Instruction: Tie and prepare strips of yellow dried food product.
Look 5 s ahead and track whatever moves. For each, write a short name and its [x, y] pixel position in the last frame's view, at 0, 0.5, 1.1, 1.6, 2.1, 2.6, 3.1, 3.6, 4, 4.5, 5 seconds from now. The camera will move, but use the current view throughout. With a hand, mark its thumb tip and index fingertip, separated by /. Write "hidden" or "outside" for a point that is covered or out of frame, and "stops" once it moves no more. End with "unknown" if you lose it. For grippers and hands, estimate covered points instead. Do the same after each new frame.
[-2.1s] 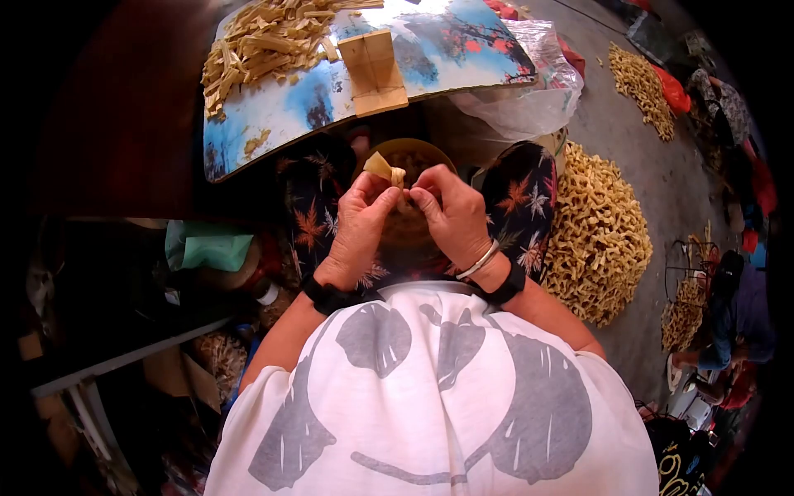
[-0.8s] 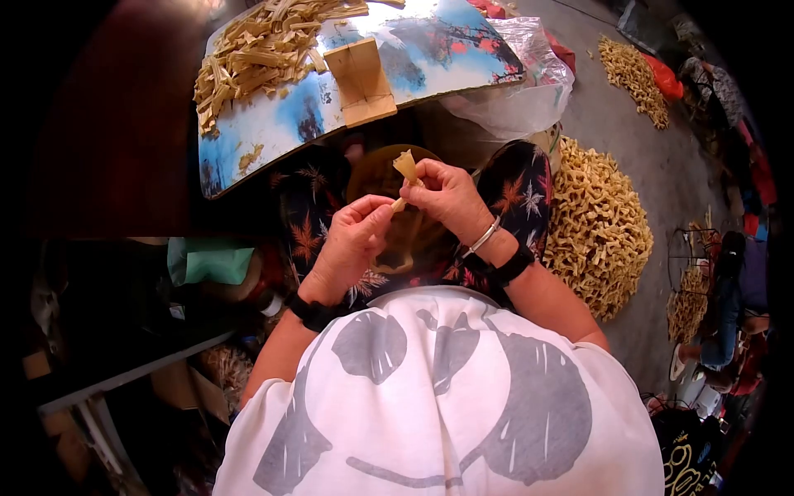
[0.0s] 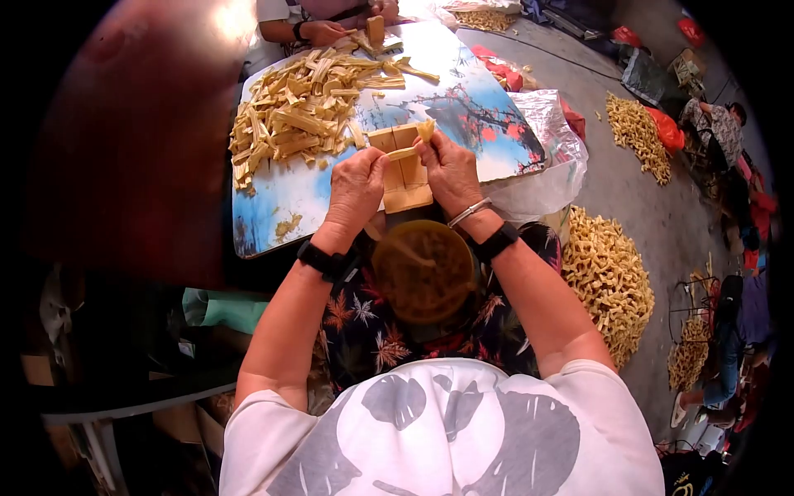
long yellow tofu skin strip: [401, 154] [362, 218] [380, 163] [374, 151] [343, 217] [394, 250] [438, 298] [446, 300] [436, 300] [431, 291] [418, 277]
yellow tofu skin knot: hidden [419, 147] hidden hidden [442, 174] hidden hidden hidden hidden hidden hidden
left hand: [384, 156]/[382, 157] [360, 157]/[359, 160] [401, 163]/[400, 171] [395, 146]/[391, 149] [312, 143]/[312, 136] [397, 231]/[406, 215] [430, 281]/[441, 289] [438, 301]/[446, 281] [426, 297]/[443, 282] [421, 286]/[423, 286] [425, 285]/[425, 269]
right hand: [419, 142]/[424, 145] [427, 158]/[430, 155] [412, 166]/[419, 164] [405, 154]/[408, 154] [447, 167]/[432, 170] [418, 274]/[424, 250] [441, 308]/[439, 307] [449, 280]/[446, 278] [441, 295]/[431, 293] [437, 303]/[439, 297] [439, 296]/[444, 280]

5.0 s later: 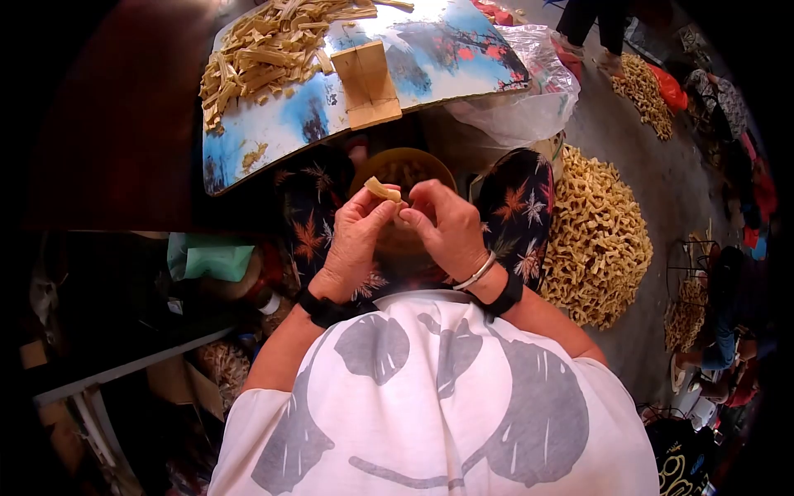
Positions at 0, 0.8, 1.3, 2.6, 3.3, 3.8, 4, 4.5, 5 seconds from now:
long yellow tofu skin strip: [386, 192] [389, 207] [384, 194] [364, 72] [382, 160] [397, 210] [409, 223] [402, 212] [403, 195]
left hand: [394, 201]/[394, 186] [375, 212]/[377, 215] [380, 186]/[378, 185] [350, 72]/[351, 77] [384, 167]/[377, 157] [394, 198]/[406, 204] [407, 219]/[412, 217] [391, 207]/[401, 183] [400, 206]/[395, 201]
right hand: [408, 212]/[414, 194] [401, 199]/[402, 195] [381, 199]/[385, 196] [382, 70]/[387, 66] [377, 184]/[388, 168] [398, 218]/[398, 217] [420, 203]/[422, 198] [406, 199]/[401, 195] [413, 190]/[400, 195]

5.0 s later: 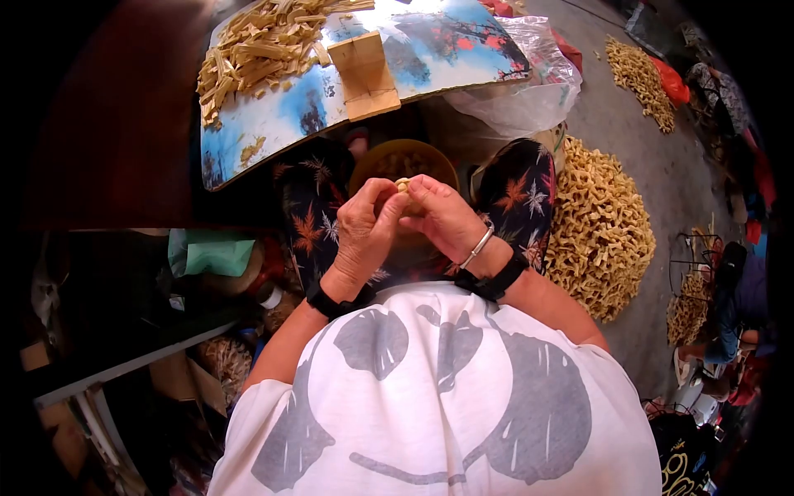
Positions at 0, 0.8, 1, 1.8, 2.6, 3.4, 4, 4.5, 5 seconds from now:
long yellow tofu skin strip: [402, 186] [386, 178] [396, 193] [393, 200] [391, 198] [359, 61] [340, 118] [388, 192] [414, 199]
left hand: [399, 197]/[395, 192] [387, 188]/[388, 176] [392, 197]/[399, 190] [384, 206]/[392, 215] [388, 183]/[386, 180] [342, 65]/[342, 70] [336, 101]/[346, 97] [386, 193]/[398, 198] [393, 204]/[409, 183]
right hand: [413, 180]/[400, 185] [403, 176]/[408, 169] [395, 174]/[397, 174] [393, 194]/[396, 190] [388, 201]/[391, 199] [381, 49]/[386, 51] [401, 108]/[389, 108] [387, 187]/[393, 183] [418, 181]/[415, 193]

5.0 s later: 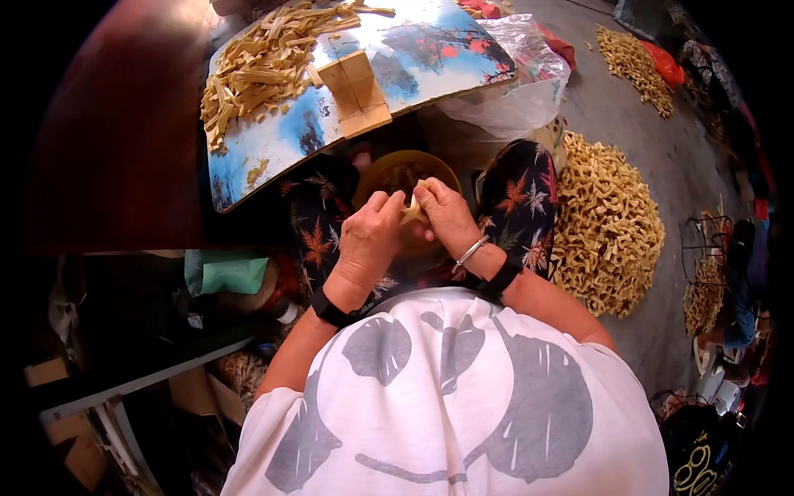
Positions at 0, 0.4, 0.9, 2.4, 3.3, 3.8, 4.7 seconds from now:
long yellow tofu skin strip: [412, 208] [406, 201] [397, 200] [385, 201] [354, 155] [364, 152] [406, 219]
left hand: [392, 215]/[405, 192] [399, 211]/[405, 187] [400, 207]/[393, 200] [372, 211]/[378, 221] [330, 83]/[337, 92] [361, 156]/[363, 151] [382, 215]/[396, 202]
right hand: [414, 190]/[414, 202] [409, 201]/[406, 200] [404, 194]/[400, 192] [393, 181]/[398, 183] [370, 77]/[378, 77] [366, 186]/[374, 157] [411, 202]/[410, 212]

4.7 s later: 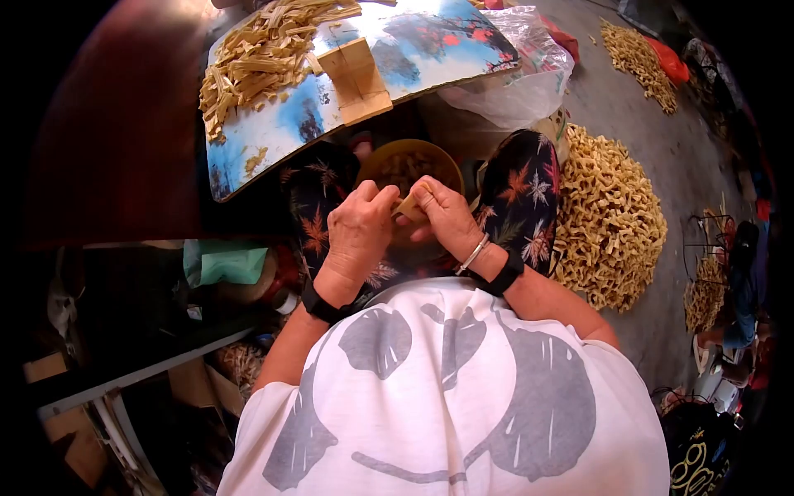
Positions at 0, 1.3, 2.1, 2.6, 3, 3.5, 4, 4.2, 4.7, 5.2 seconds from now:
long yellow tofu skin strip: [407, 207] [378, 186] [395, 191] [397, 190] [393, 197] [375, 144] [350, 67] [331, 156] [383, 136] [390, 192]
left hand: [382, 203]/[397, 190] [358, 186]/[355, 179] [396, 198]/[408, 194] [396, 202]/[402, 204] [384, 203]/[387, 207] [363, 153]/[370, 161] [335, 67]/[335, 70] [322, 77]/[327, 82] [372, 145]/[373, 136] [397, 197]/[405, 188]
right hand: [412, 189]/[410, 200] [405, 203]/[411, 204] [390, 162]/[390, 162] [387, 173]/[399, 170] [392, 195]/[394, 188] [378, 134]/[379, 139] [367, 59]/[371, 54] [382, 66]/[386, 63] [376, 153]/[379, 142] [410, 212]/[407, 204]

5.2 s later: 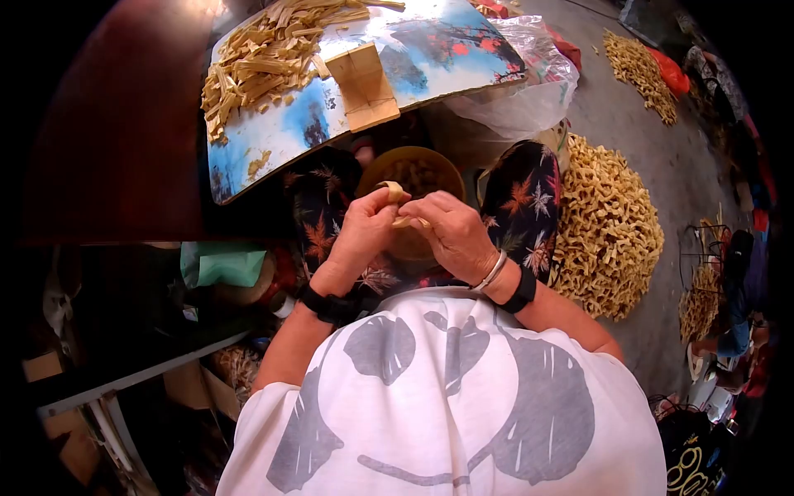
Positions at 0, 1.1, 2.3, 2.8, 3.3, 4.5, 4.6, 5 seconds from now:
long yellow tofu skin strip: [396, 201] [402, 176] [386, 190] [388, 170] [401, 187] [382, 133] [369, 105] [360, 71]
left hand: [402, 206]/[410, 198] [393, 182]/[409, 150] [365, 168]/[367, 167] [388, 187]/[392, 174] [395, 201]/[400, 195] [371, 145]/[371, 143] [355, 111]/[352, 106] [344, 71]/[343, 75]
right hand: [416, 223]/[413, 214] [410, 171]/[399, 176] [396, 208]/[390, 214] [399, 202]/[399, 187] [405, 171]/[396, 177] [385, 129]/[387, 138] [379, 92]/[385, 106] [378, 64]/[385, 64]

